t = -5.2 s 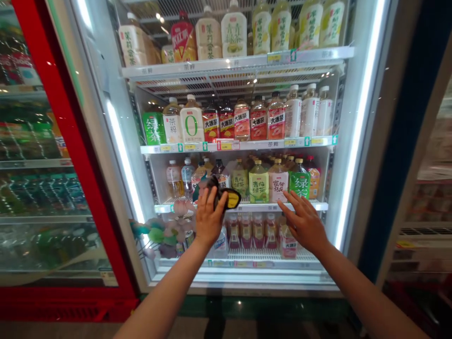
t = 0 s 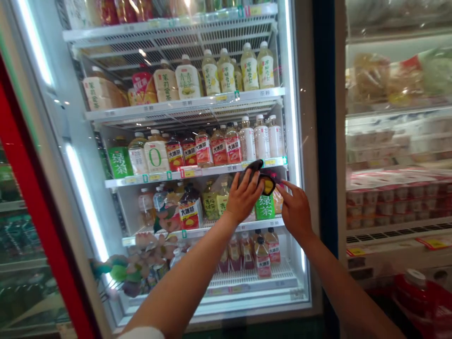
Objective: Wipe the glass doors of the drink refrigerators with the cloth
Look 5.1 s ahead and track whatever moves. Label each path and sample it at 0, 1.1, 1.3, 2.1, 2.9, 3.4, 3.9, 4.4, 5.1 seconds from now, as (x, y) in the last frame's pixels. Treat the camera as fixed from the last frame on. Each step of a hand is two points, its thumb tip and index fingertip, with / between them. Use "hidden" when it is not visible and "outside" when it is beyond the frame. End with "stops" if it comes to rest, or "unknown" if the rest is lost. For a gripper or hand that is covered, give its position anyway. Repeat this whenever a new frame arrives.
black and yellow cloth: (258, 179) (190, 196) (207, 197) (158, 212) (96, 219) (90, 228) (89, 220) (90, 198) (97, 170)
left hand: (253, 194)/(262, 184) (193, 209)/(198, 197) (201, 208)/(210, 200) (151, 220)/(157, 210) (102, 232)/(103, 215) (84, 242)/(90, 221) (80, 232)/(92, 213) (87, 211)/(96, 195) (107, 189)/(106, 172)
right hand: (287, 200)/(273, 185) (236, 217)/(224, 203) (229, 218)/(216, 204) (190, 224)/(177, 213) (152, 235)/(140, 226) (133, 237)/(122, 231) (105, 222)/(98, 218) (132, 217)/(123, 215) (164, 210)/(149, 206)

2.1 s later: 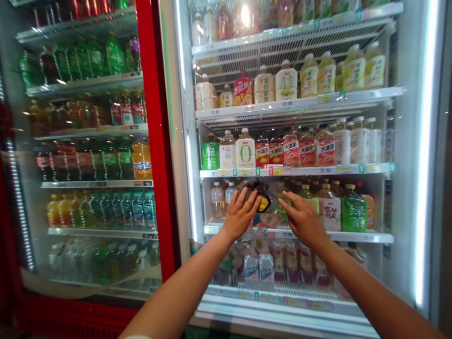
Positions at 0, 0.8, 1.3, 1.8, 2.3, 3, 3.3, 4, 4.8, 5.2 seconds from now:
black and yellow cloth: (257, 198) (202, 197) (192, 204) (192, 197) (197, 177) (209, 153) (229, 184) (239, 147) (293, 185) (313, 163)
left hand: (249, 204)/(258, 195) (204, 208)/(209, 194) (187, 215)/(193, 198) (186, 206)/(195, 191) (193, 188)/(201, 175) (214, 170)/(215, 155) (222, 191)/(233, 183) (246, 165)/(246, 148) (283, 191)/(299, 185) (306, 178)/(317, 163)
right hand: (292, 213)/(277, 201) (257, 218)/(245, 208) (238, 217)/(228, 209) (211, 199)/(204, 195) (234, 199)/(226, 196) (263, 196)/(249, 191) (281, 195)/(263, 188) (306, 198)/(286, 190) (329, 206)/(313, 201) (350, 205)/(333, 200)

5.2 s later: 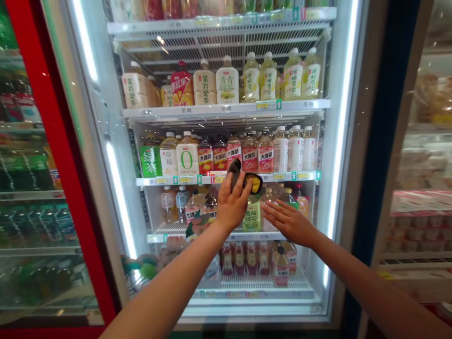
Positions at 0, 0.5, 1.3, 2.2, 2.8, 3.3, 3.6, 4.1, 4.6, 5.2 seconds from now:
black and yellow cloth: (245, 180) (265, 171) (318, 160) (349, 148) (340, 181) (327, 183) (283, 152) (247, 160) (224, 161) (223, 187)
left hand: (239, 195)/(248, 181) (259, 188)/(271, 175) (313, 178)/(324, 170) (344, 168)/(357, 160) (334, 185)/(347, 181) (315, 185)/(328, 179) (283, 171)/(294, 156) (254, 177)/(256, 159) (232, 179)/(235, 162) (212, 195)/(223, 182)
right hand: (275, 220)/(261, 216) (304, 219)/(287, 214) (345, 217)/(325, 207) (377, 195)/(368, 170) (374, 183)/(367, 159) (350, 180)/(343, 157) (340, 183)/(327, 164) (309, 191)/(293, 176) (291, 194)/(278, 177) (263, 207)/(253, 189)

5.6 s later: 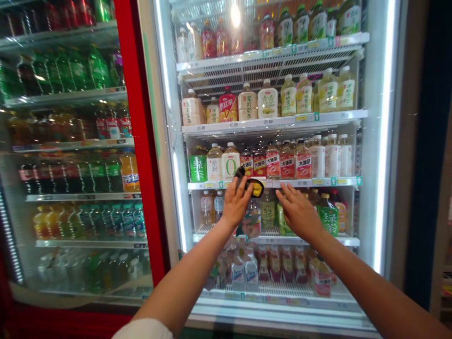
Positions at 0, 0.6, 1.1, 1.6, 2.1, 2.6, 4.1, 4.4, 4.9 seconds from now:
black and yellow cloth: (249, 184) (230, 174) (207, 181) (172, 180) (174, 172) (188, 164) (258, 151) (249, 156) (276, 161)
left hand: (243, 194)/(252, 181) (223, 188)/(230, 176) (201, 196)/(208, 182) (179, 198)/(178, 181) (180, 190)/(178, 174) (190, 178)/(190, 164) (255, 167)/(261, 155) (250, 169)/(255, 156) (273, 171)/(282, 161)
right hand: (288, 207)/(277, 192) (255, 202)/(245, 191) (245, 206)/(236, 192) (246, 208)/(237, 194) (228, 203)/(222, 195) (233, 204)/(223, 197) (296, 196)/(283, 183) (313, 197)/(298, 184) (338, 197)/(320, 184)

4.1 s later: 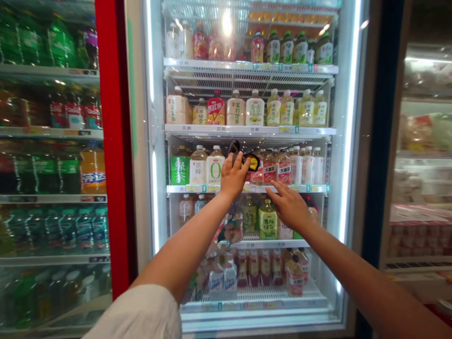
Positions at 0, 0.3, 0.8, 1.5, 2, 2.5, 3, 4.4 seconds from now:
black and yellow cloth: (244, 158) (236, 162) (260, 168) (284, 145) (305, 142) (327, 136) (351, 145) (318, 124)
left hand: (240, 173)/(247, 162) (235, 175)/(241, 163) (258, 178)/(266, 169) (287, 160)/(290, 146) (304, 159)/(309, 148) (324, 151)/(331, 143) (346, 156)/(356, 150) (319, 139)/(323, 128)
right hand: (278, 202)/(266, 190) (292, 204)/(280, 191) (313, 205)/(298, 192) (335, 196)/(324, 183) (347, 194)/(335, 181) (361, 193)/(348, 181) (377, 187)/(364, 174) (361, 172)/(348, 158)

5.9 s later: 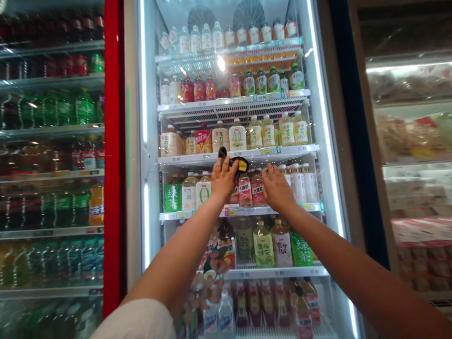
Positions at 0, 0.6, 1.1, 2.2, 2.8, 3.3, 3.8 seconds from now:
black and yellow cloth: (234, 163) (198, 164) (175, 175) (192, 192) (180, 195) (154, 194) (141, 193)
left hand: (234, 175)/(237, 163) (205, 180)/(206, 167) (184, 188)/(183, 174) (190, 203)/(196, 190) (176, 207)/(181, 192) (153, 205)/(154, 189) (146, 202)/(144, 189)
right hand: (265, 187)/(263, 171) (231, 199)/(233, 179) (233, 201)/(234, 180) (243, 199)/(239, 177) (216, 203)/(208, 189) (176, 207)/(169, 197) (182, 210)/(173, 198)

